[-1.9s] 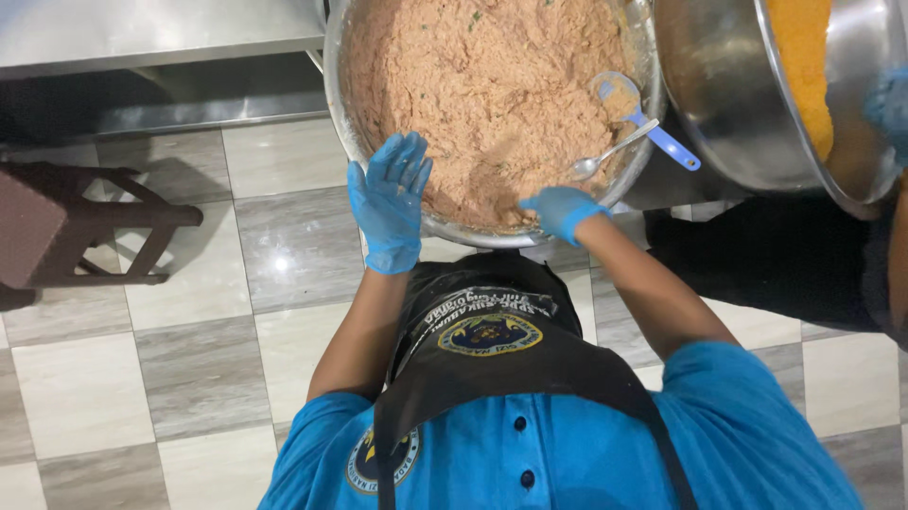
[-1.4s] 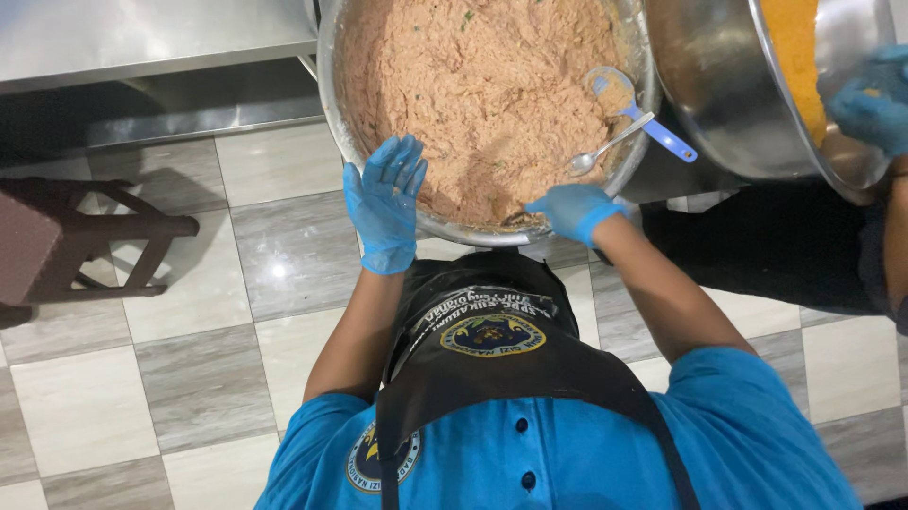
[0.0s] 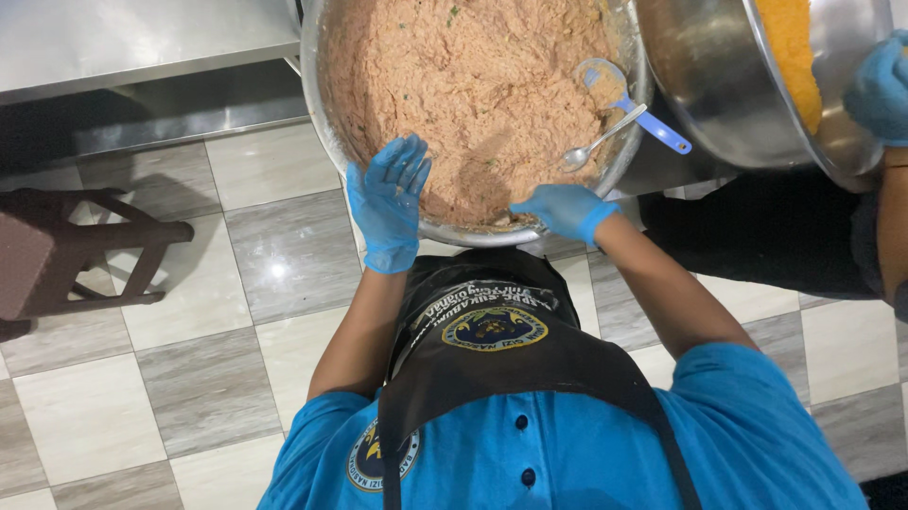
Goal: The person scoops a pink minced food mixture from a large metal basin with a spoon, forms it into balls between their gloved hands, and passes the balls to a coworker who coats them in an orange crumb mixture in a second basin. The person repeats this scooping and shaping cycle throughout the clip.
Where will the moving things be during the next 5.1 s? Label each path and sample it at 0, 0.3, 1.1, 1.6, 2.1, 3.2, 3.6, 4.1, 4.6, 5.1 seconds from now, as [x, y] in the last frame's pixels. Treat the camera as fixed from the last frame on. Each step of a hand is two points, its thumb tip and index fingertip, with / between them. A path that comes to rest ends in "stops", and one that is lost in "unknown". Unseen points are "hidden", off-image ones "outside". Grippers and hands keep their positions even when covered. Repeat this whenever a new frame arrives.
metal spoon: [522, 218] [528, 204] [520, 210] [504, 161] [550, 140] [524, 137] [503, 168] [519, 151] [514, 161] [538, 134]
pink minced food ball: hidden [503, 215] [493, 213] [470, 158] [486, 159] [471, 164] [483, 145] [483, 153] [496, 138] [487, 140]
left hand: [351, 163]/[399, 142] [347, 164]/[397, 143] [353, 170]/[401, 149] [429, 127]/[483, 107] [438, 115]/[481, 102] [417, 118]/[473, 98] [429, 100]/[482, 73] [434, 107]/[481, 90] [441, 93]/[491, 68] [448, 98]/[493, 86]
right hand: [535, 207]/[510, 208] [564, 200]/[532, 198] [539, 207]/[520, 205] [539, 181]/[515, 164] [581, 176]/[563, 142] [556, 180]/[542, 147] [520, 186]/[503, 166] [552, 181]/[532, 153] [527, 181]/[513, 161] [565, 169]/[555, 140]

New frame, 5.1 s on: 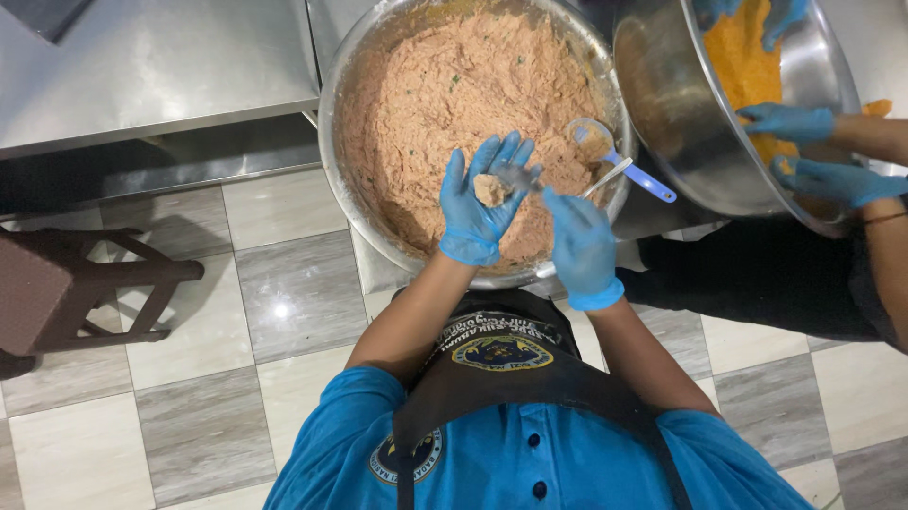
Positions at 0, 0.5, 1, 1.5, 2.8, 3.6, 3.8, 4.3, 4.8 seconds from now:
metal spoon: [533, 183] [514, 197] [535, 176] [523, 198] [538, 215] [612, 178] [593, 187] [629, 199] [731, 97]
pink minced food ball: [488, 188] [501, 178] [495, 187] [512, 175] [526, 189] [556, 184] [559, 177] [616, 178] [723, 66]
left hand: [452, 153]/[492, 142] [446, 150]/[488, 121] [454, 150]/[497, 136] [453, 152]/[500, 131] [491, 142]/[539, 132] [513, 136]/[566, 125] [513, 139]/[570, 128] [521, 140]/[576, 132] [445, 176]/[491, 156]
right hand: [559, 213]/[549, 188] [527, 223]/[513, 204] [557, 211]/[546, 183] [540, 221]/[527, 201] [554, 234]/[541, 213] [646, 211]/[629, 185] [614, 217]/[601, 191] [655, 238]/[635, 207] [735, 111]/[727, 96]

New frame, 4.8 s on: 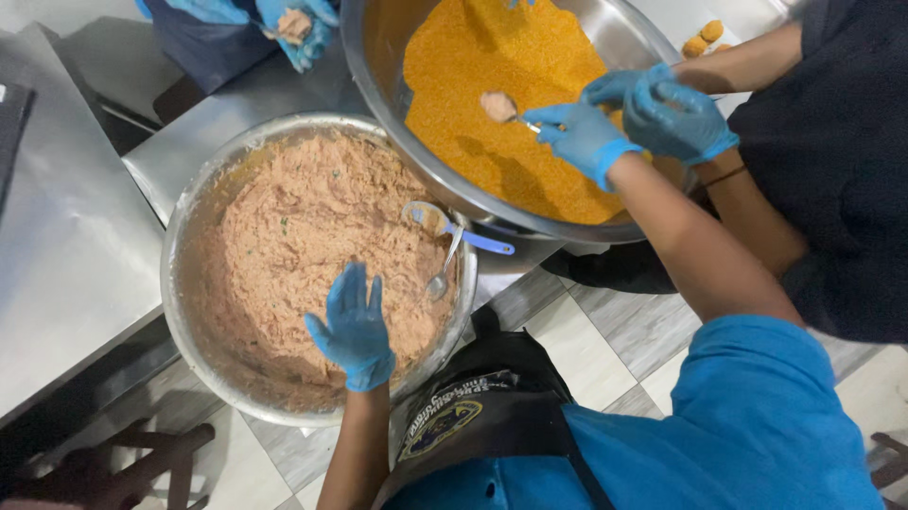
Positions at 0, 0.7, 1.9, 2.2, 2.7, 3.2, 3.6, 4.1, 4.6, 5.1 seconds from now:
metal spoon: [526, 122] [532, 98] hidden hidden hidden hidden hidden hidden [426, 308] [439, 327]
left hand: [304, 316]/[340, 276] [301, 314]/[340, 276] [228, 424]/[251, 378] [231, 418]/[256, 373] [228, 415]/[254, 372] [229, 409]/[258, 366] [232, 403]/[262, 362] [238, 399]/[267, 359] [241, 393]/[272, 353] [247, 391]/[278, 351]
right hand: [535, 134]/[524, 120] [563, 119]/[539, 103] [444, 320]/[420, 315] [441, 319]/[425, 324] [435, 304]/[415, 307] [452, 314]/[424, 305] [450, 323]/[434, 323] [448, 319]/[437, 318] [452, 302]/[432, 300] [452, 318]/[437, 323]

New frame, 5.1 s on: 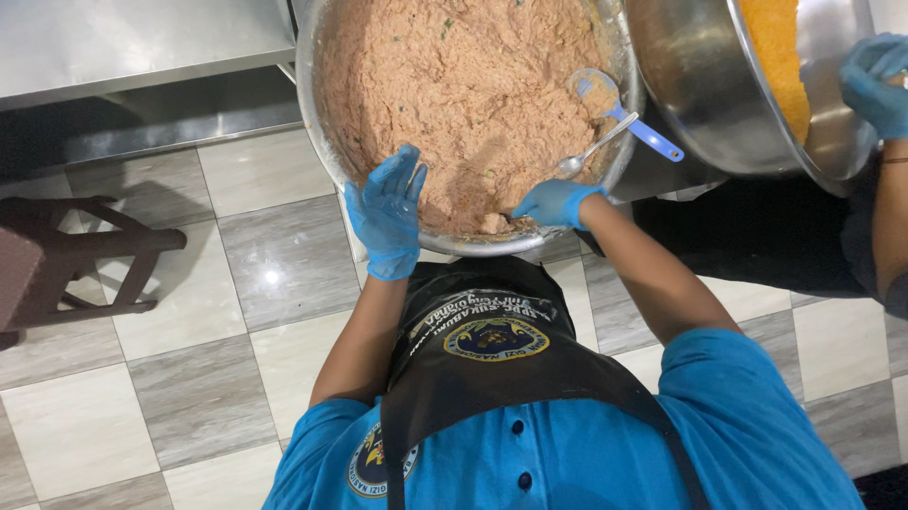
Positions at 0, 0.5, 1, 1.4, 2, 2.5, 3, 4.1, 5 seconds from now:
metal spoon: [515, 220] [526, 204] [501, 197] [502, 190] [509, 197] [508, 212] [514, 203] [536, 157] [526, 175]
pink minced food ball: hidden hidden hidden hidden hidden [500, 222] [490, 206] [483, 171] [498, 176]
left hand: [347, 184]/[396, 158] [346, 183]/[393, 158] [349, 184]/[396, 159] [353, 179]/[402, 157] [351, 178]/[401, 154] [356, 180]/[404, 157] [365, 167]/[409, 149] [447, 128]/[498, 120] [454, 128]/[509, 112]
right hand: [534, 216]/[512, 216] [561, 207]/[536, 202] [529, 204]/[507, 197] [537, 197]/[513, 190] [540, 203]/[518, 194] [538, 213]/[515, 211] [537, 203]/[518, 199] [578, 184]/[547, 159] [556, 204]/[534, 180]

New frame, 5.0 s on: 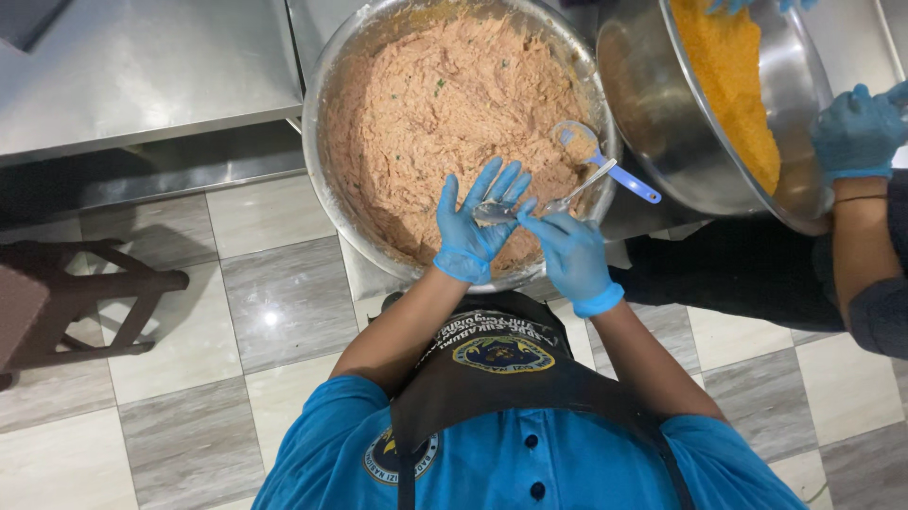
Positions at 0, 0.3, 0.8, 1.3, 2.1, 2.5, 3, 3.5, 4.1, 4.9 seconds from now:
pink minced food ball: [490, 217] [482, 210] [487, 207] stops
left hand: [449, 175]/[499, 160] [445, 171]/[498, 157] [444, 169]/[490, 150] [443, 170]/[492, 149] [439, 166]/[491, 145] [442, 165]/[494, 149] [443, 159]/[492, 141] [443, 165]/[491, 148] [441, 156]/[493, 137] [440, 162]/[492, 145]
right hand: [544, 242]/[522, 220] [560, 233]/[537, 212] [527, 235]/[510, 221] [546, 242]/[522, 221] [532, 234]/[517, 217] [555, 240]/[535, 219] [530, 235]/[516, 213] [540, 236]/[523, 212] [536, 231]/[526, 207] [557, 234]/[542, 212]

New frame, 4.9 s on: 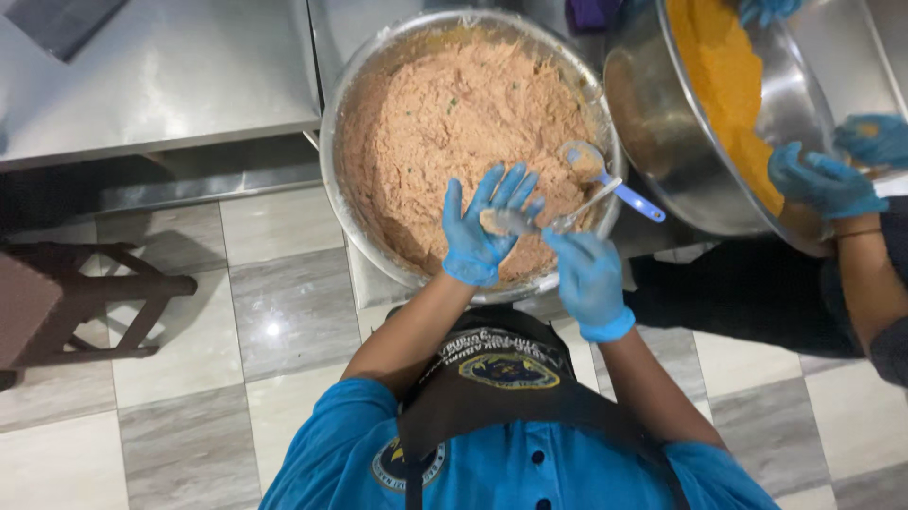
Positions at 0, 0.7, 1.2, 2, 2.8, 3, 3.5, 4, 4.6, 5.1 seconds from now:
pink minced food ball: [494, 221] [513, 209] [498, 228] [498, 232] [508, 222] [502, 230] [500, 221] [513, 213] [499, 226] [523, 213]
right hand: [563, 254]/[548, 231] [546, 250]/[537, 229] [572, 254]/[558, 227] [551, 266]/[536, 243] [541, 260]/[528, 243] [551, 260]/[538, 238] [552, 258]/[543, 231] [548, 257]/[537, 238] [559, 256]/[552, 231] [553, 255]/[546, 232]

